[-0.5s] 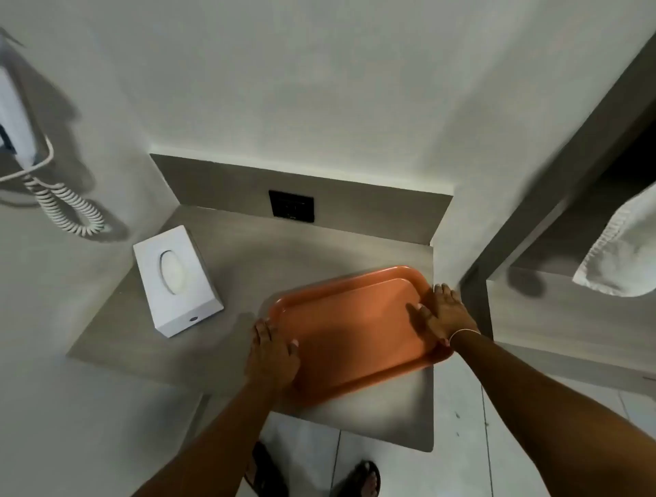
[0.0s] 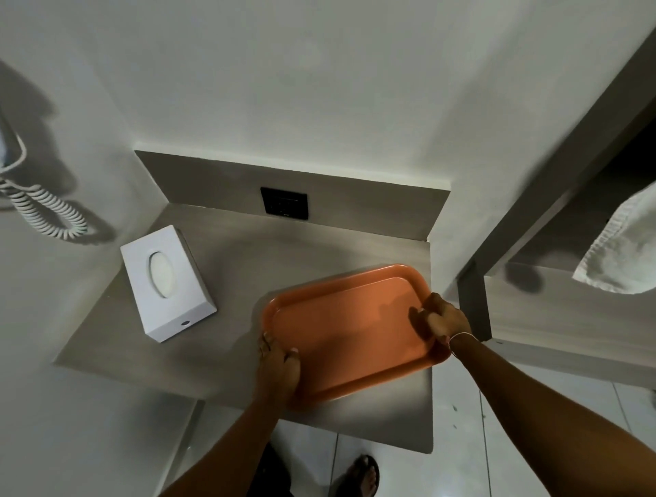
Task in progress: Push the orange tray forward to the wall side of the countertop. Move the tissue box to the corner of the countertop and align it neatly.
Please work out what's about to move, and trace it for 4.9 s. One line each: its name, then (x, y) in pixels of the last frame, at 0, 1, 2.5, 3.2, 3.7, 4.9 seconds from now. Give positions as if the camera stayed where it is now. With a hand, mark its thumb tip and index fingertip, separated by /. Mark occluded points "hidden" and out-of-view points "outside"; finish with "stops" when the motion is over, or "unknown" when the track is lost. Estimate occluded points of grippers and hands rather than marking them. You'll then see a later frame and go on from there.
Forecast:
orange plastic tray: (353, 334) (328, 277) (335, 267) stops
white tissue box: (166, 281) (166, 281) (166, 279) (170, 265) (163, 238) (146, 227)
left hand: (292, 350)/(267, 333) (266, 257)/(263, 245) (145, 289)/(121, 272) (143, 268)/(135, 248) (138, 221)/(139, 220) (134, 311)/(118, 297)
right hand: (413, 306)/(420, 306) (391, 276)/(388, 274) (180, 264)/(181, 241) (184, 265)/(194, 241) (174, 247)/(188, 224) (154, 297)/(147, 270)

